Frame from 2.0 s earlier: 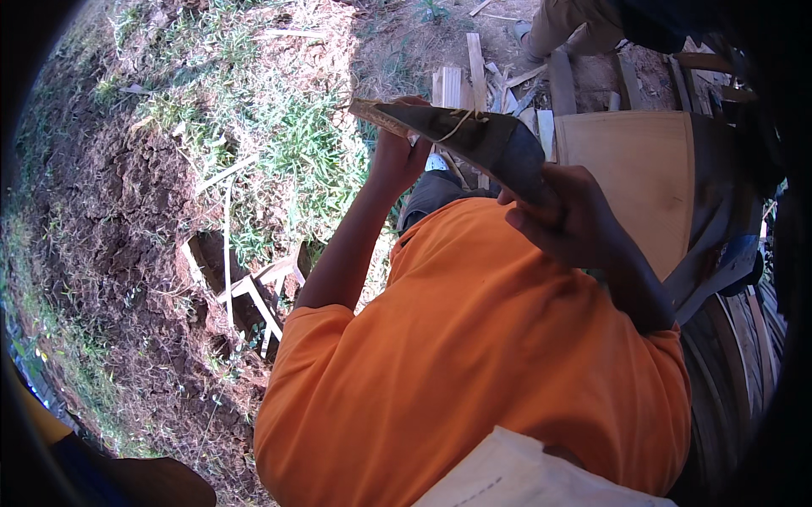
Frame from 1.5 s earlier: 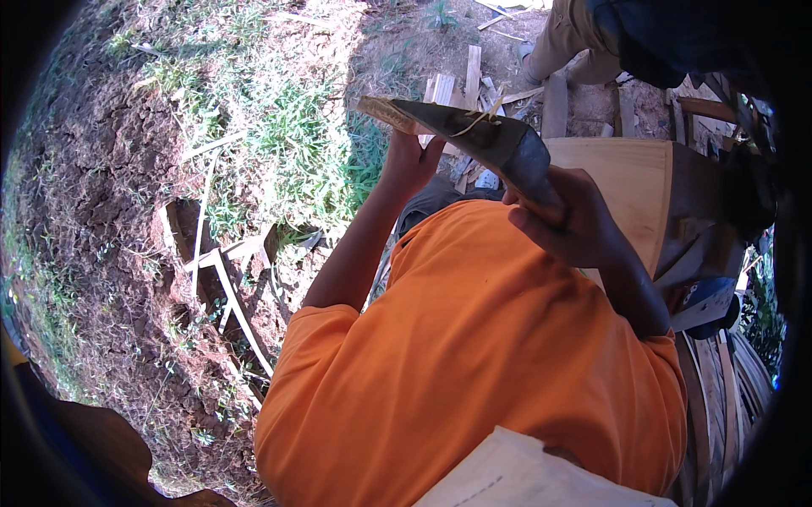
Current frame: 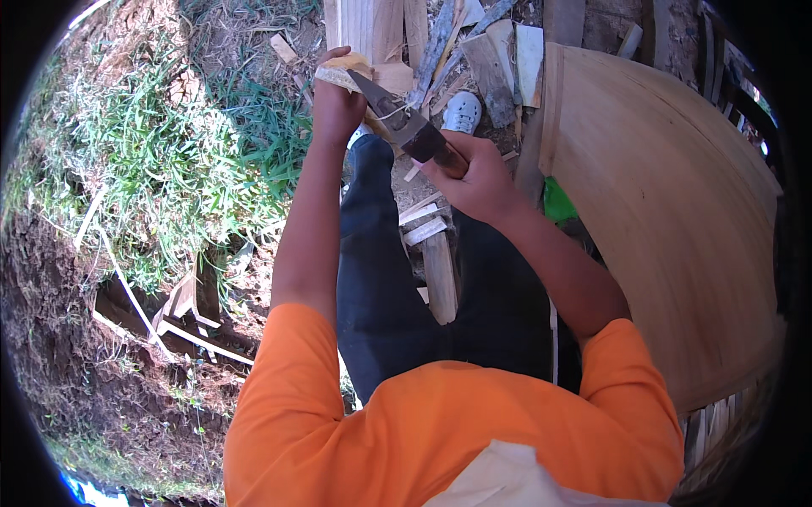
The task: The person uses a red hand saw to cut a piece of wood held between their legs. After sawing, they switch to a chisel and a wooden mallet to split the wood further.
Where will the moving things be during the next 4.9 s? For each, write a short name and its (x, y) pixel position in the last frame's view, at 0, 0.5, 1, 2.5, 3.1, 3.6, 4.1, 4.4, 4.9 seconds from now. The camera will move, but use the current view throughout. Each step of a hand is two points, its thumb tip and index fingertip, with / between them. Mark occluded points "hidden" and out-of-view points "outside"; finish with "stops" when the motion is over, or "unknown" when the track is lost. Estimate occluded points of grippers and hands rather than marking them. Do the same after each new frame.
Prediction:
hatchet with wooden handle: (444, 155) (429, 140) (427, 126) (404, 119) (409, 109) (378, 103) (393, 55) (412, 74) (449, 76)
short pale yellow wooden plank: (340, 76) (345, 66) (342, 58) (326, 63) (334, 25) (301, 32) (307, 18) outside outside
left hand: (364, 81)/(348, 56) (367, 77)/(351, 53) (357, 75)/(329, 44) (312, 89)/(293, 59) (325, 127)/(309, 106) (322, 164)/(312, 147) (317, 182)/(309, 165) (323, 183)/(317, 168) (338, 177)/(332, 162)
right hand: (417, 154)/(426, 152) (415, 141)/(427, 142) (409, 136)/(419, 133) (392, 139)/(406, 129) (380, 115)/(397, 117) (345, 113)/(372, 121) (354, 63)/(378, 75) (366, 74)/(388, 87) (379, 77)/(397, 87)

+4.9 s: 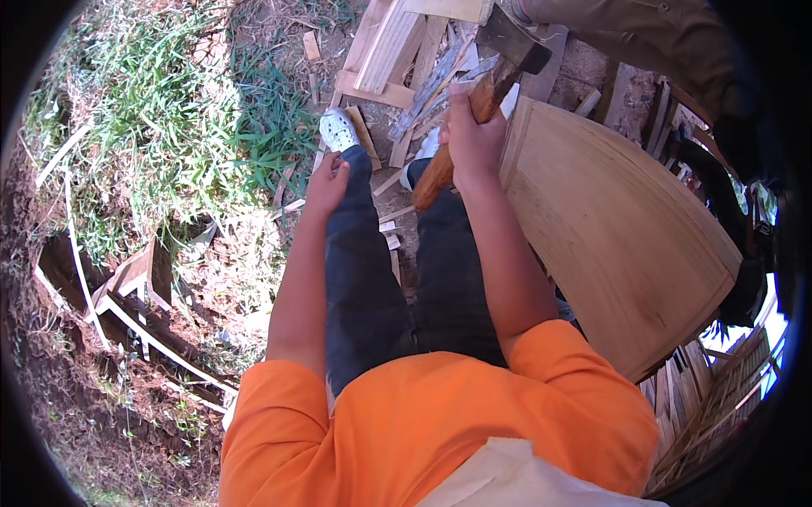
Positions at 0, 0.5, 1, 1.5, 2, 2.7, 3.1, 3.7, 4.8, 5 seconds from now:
hatchet with wooden handle: (486, 96) (494, 109) (497, 99) (499, 74) (461, 57) (422, 83) (410, 97) (408, 85) stops
short pale yellow wooden plank: (447, 8) (448, 9) (448, 17) (431, 16) (417, 15) (392, 19) (394, 34) (408, 34) (413, 33) (387, 20)
left hand: (344, 164)/(337, 152) (351, 166)/(342, 154) (349, 151)/(341, 140) (348, 161)/(342, 149) (349, 170)/(341, 159) (370, 14)/(366, 7) (377, 13)/(384, 16) outside/(375, 0) outside/(374, 9) outside/(373, 1)
right hand: (445, 83)/(446, 94) (454, 87)/(456, 102) (456, 84)/(460, 99) (464, 59)/(468, 77) (434, 53)/(438, 65) (402, 79)/(409, 88) (389, 98)/(389, 104) (393, 88)/(398, 92) stops

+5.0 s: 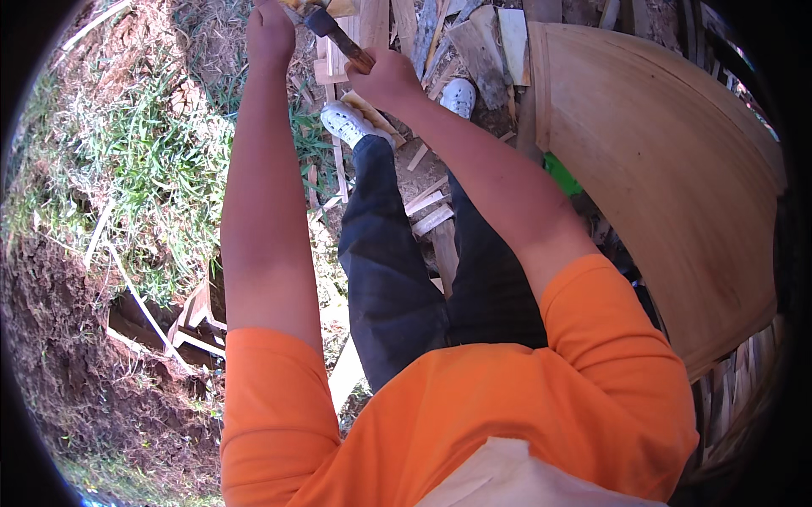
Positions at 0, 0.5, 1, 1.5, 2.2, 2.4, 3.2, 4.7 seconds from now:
hatchet with wooden handle: (359, 60) (360, 53) (366, 51) (377, 50) (373, 39) (394, 87) (384, 90) (373, 39)
right hand: (344, 72)/(354, 70) (332, 67)/(346, 69) (339, 62)/(355, 68) (349, 59)/(365, 66) (355, 58)/(365, 61) (351, 49)/(364, 63) (344, 48)/(355, 62) (357, 52)/(368, 56)

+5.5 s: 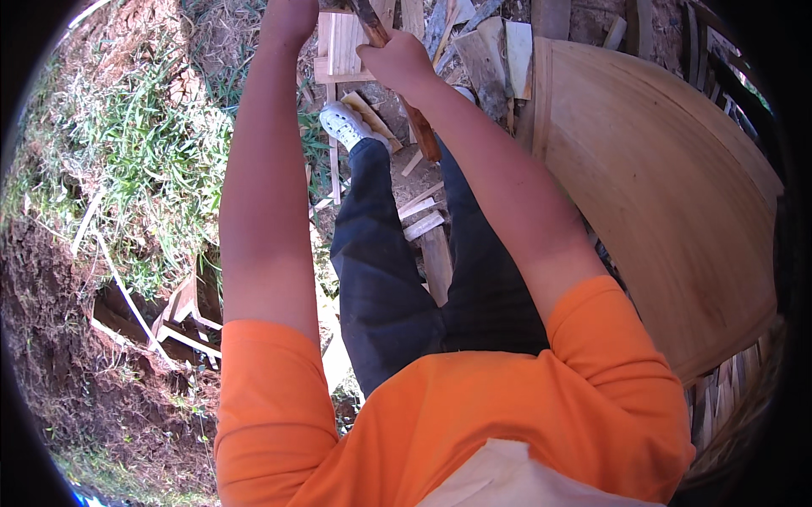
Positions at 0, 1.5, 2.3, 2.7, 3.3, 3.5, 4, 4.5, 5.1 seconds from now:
hatchet with wooden handle: (377, 35) (438, 90) (421, 92) (441, 112) (505, 125) (516, 134) (497, 133) (455, 14) (469, 70)
short pale yellow wooden plank: hidden (352, 5) (367, 82) (388, 101) (393, 104) (342, 56) outside outside (449, 44)
small low wooden stool: (343, 46) (343, 46) (343, 46) (343, 46) (343, 46) (343, 46) (343, 46) (343, 46) (353, 23)
thin yellow wood shaving: hidden hidden (391, 65) (403, 95) (463, 106) (438, 114) (481, 136) stops
left hand: outside outside (348, 130)/(339, 99) (335, 152)/(334, 120) (305, 79)/(326, 54) outside outside outside (313, 22)/(343, 24)
right hand: (362, 51)/(375, 57) (404, 40)/(416, 49) (390, 43)/(403, 59) (415, 86)/(425, 93) (494, 105)/(498, 109) (502, 128)/(505, 132) (487, 103)/(478, 124) outside/(446, 6) (449, 49)/(456, 62)

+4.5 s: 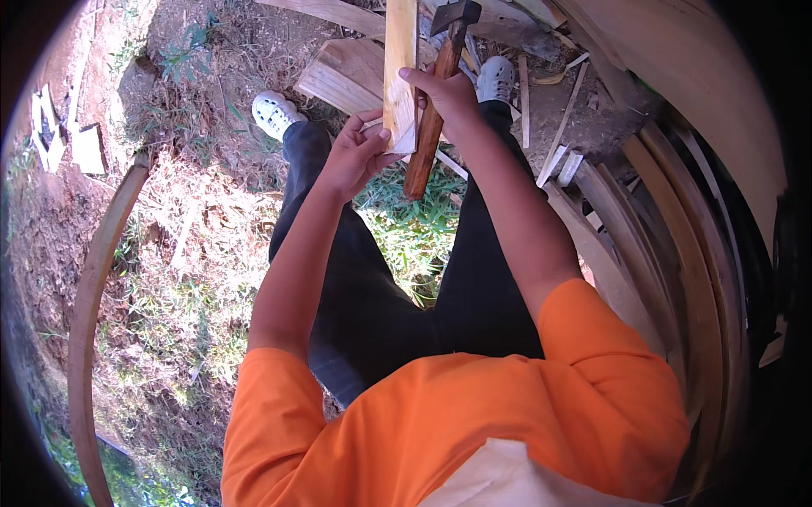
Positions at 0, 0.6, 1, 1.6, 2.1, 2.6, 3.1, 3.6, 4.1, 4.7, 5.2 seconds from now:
hatchet with wooden handle: (440, 82) (497, 92) (495, 84) (502, 42) (547, 111) (513, 114) (516, 134) (499, 130) (487, 116) (477, 106) (482, 109)
short pale yellow wooden plank: (401, 70) (462, 86) (461, 76) (460, 55) (481, 65) (539, 116) (490, 82) (461, 46) (469, 41) (466, 18) (457, 10)
small low wooden stool: (349, 81) (379, 106) (402, 181) (404, 172) (416, 162) stops
left hand: (383, 129)/(387, 115) (355, 132)/(374, 111) (391, 206)/(397, 195) (399, 166)/(398, 157) (437, 33)/(440, 17) (524, 182)/(554, 140) (518, 80)/(501, 53) (474, 24)/(473, 12) (492, 4)/(484, 7) outside outside
right hand: (404, 74)/(425, 78) (467, 93)/(482, 93) (466, 82)/(480, 82) (465, 47)/(474, 48) (530, 103)/(521, 95) (558, 84)/(539, 83) (539, 105)/(529, 110) (522, 110)/(519, 101) (502, 91)/(500, 83) (479, 88)/(481, 74) (489, 87)/(485, 75)

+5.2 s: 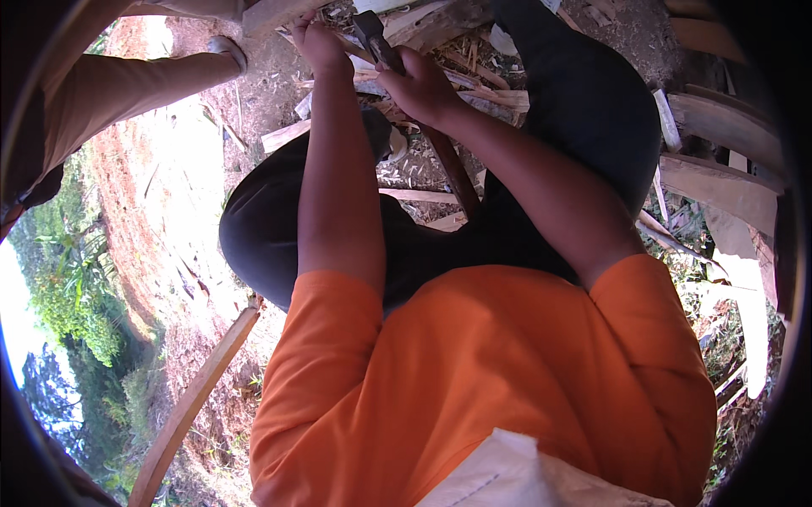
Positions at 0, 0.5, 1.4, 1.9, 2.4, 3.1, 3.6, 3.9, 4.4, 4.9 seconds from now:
hatchet with wooden handle: (416, 101) (425, 113) (432, 117) (433, 113) (424, 117) (438, 120) (458, 131) (432, 116) (446, 119) (434, 115)
short pale yellow wooden plank: (358, 52) (370, 49) (378, 55) (392, 51) (379, 58) (386, 53) (383, 55) (382, 52) (389, 48) (375, 50)
left hand: (315, 18)/(316, 10) (324, 15)/(323, 5) (334, 19)/(334, 6) (347, 11)/outside (332, 17)/(332, 5) (337, 15)/(339, 2) (335, 13)/(335, 3) (329, 19)/(329, 9) stops
right hand: (376, 73)/(379, 69) (376, 62)/(379, 59) (385, 72)/(388, 64) (391, 64)/(394, 59) (387, 71)/(389, 67) (389, 76)/(394, 69) (419, 86)/(423, 82) (386, 70)/(389, 62) (392, 75)/(397, 66) (385, 71)/(389, 67)

